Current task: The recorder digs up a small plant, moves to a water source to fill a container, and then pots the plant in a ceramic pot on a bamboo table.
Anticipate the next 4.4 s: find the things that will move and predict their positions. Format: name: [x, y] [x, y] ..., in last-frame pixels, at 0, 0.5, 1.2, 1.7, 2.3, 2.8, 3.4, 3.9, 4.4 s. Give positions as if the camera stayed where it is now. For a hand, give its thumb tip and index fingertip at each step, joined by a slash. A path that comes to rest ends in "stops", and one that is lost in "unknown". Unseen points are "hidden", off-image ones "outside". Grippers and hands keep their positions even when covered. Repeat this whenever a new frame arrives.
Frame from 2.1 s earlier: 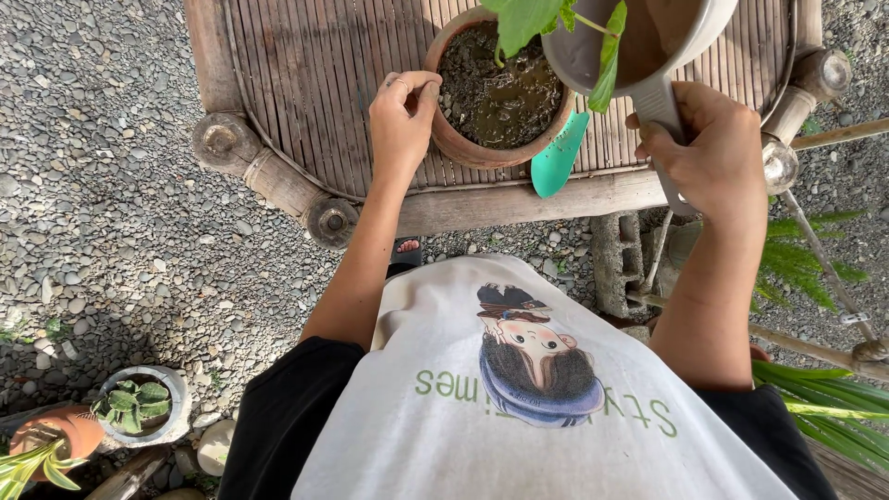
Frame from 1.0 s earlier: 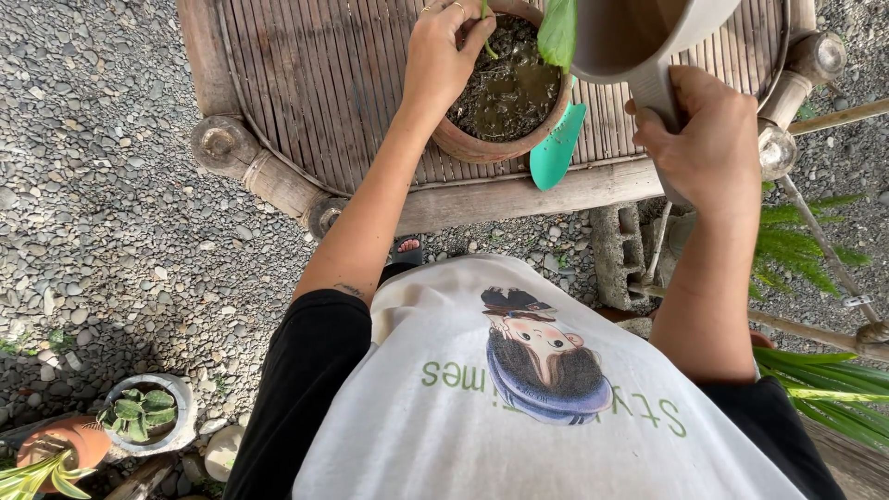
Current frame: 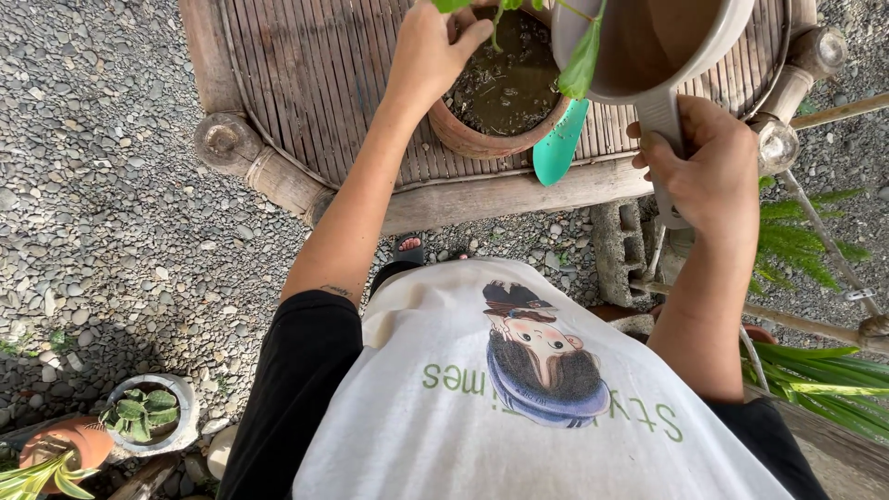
gray plastic water dipper: [650, 47] [649, 61] [674, 71] [667, 63] [625, 45] [620, 28] [687, 32] [706, 55] [706, 65]
left hand: [487, 27]/[476, 13] [419, 77]/[416, 71] [504, 19]/[494, 11] [495, 23]/[485, 19] [498, 23]/[490, 9] [501, 22]/[490, 3] [492, 28]/[487, 14] [479, 39]/[471, 18] [428, 98]/[423, 87]
right hand: [652, 136]/[651, 108] [648, 153]/[649, 127] [660, 167]/[658, 143] [653, 151]/[655, 124] [625, 124]/[638, 113] [637, 99]/[642, 88] [663, 105]/[661, 84] [660, 128]/[670, 123] [656, 149]/[668, 147]

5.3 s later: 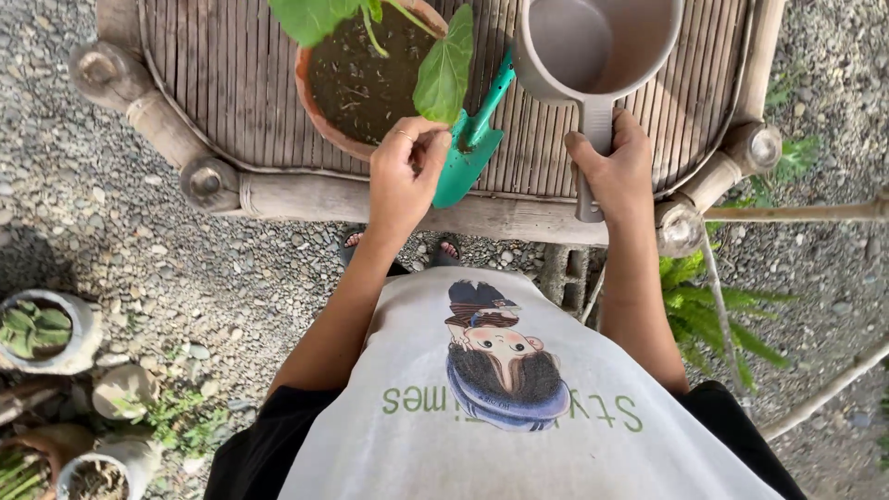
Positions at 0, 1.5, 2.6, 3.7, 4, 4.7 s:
gray plastic water dipper: [597, 46] [275, 207] [228, 86] stops
left hand: [444, 134]/[439, 124] [311, 258]/[313, 264] [215, 134]/[196, 135] [325, 105]/[312, 90] [357, 93]/[346, 83] [387, 134]/[376, 123]
right hand: [569, 137]/[582, 128] [329, 278]/[346, 259] [347, 165]/[330, 130] [402, 85]/[396, 65] [512, 90]/[500, 74] [516, 142]/[508, 123]

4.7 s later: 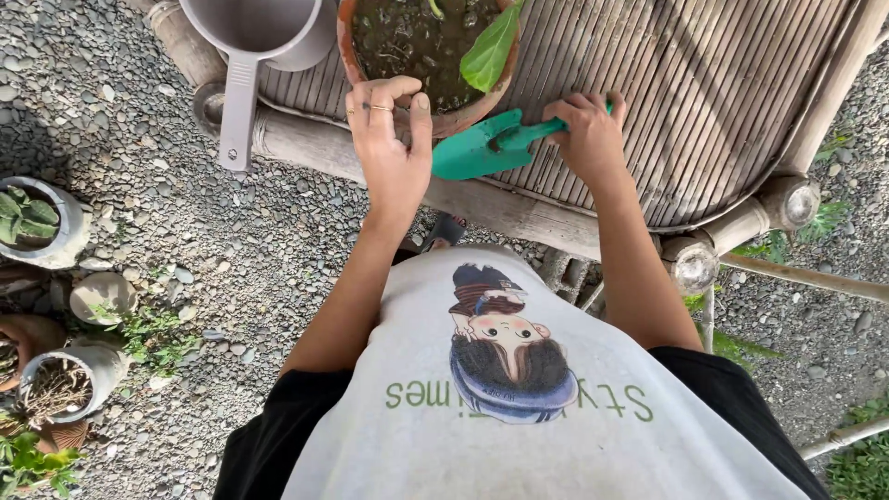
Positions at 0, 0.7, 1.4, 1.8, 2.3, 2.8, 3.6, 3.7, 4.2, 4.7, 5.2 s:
terracotta pot with leafy seedling: [426, 50] [426, 50] [426, 50] [438, 46] [448, 50] [584, 70] [790, 143] [790, 144] [807, 123] [799, 128] [814, 125]
teal garden trowel: [507, 140] [413, 153] stops
left hand: [425, 100]/[417, 87] [356, 107]/[345, 92] [332, 45]/[348, 16] [335, 15]/[367, 3] [350, 1]/outside outside [747, 61]/[763, 65] [755, 59]/[767, 62] [752, 44]/[760, 41] [768, 39]/[781, 46] [767, 37]/[766, 56]
right hand: [553, 139]/[549, 117] [454, 166]/[459, 151] [558, 71]/[541, 51] [545, 36]/[525, 24] [545, 40]/[524, 16] [670, 107]/[648, 82] [836, 203]/[825, 170] [841, 201]/[826, 173] [870, 162]/[876, 133] [837, 194]/[836, 153] [867, 184]/[863, 151]

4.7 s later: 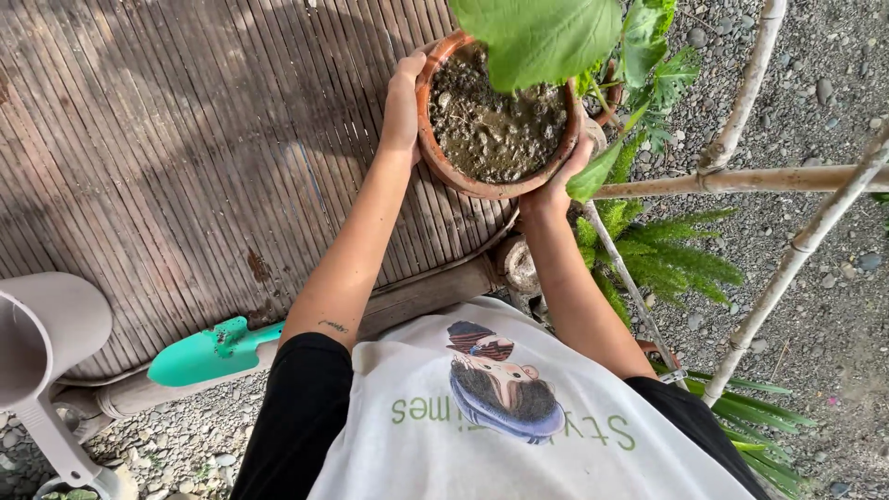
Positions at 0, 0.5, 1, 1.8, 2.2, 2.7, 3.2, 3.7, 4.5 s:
left hand: [417, 57]/[445, 41] [420, 52]/[443, 54] [404, 97]/[416, 73] [397, 157]/[397, 155] [371, 188]/[366, 199] [384, 176]/[376, 170] [419, 171]/[396, 114] [449, 214]/[397, 110] [452, 222]/[397, 118]
right hand: [586, 127]/[564, 90] [588, 119]/[572, 84] [589, 100]/[584, 75] [587, 159]/[570, 171] [571, 207]/[567, 205] [575, 216]/[602, 181] [556, 199]/[623, 143] [556, 199]/[619, 143] [568, 206]/[627, 152]

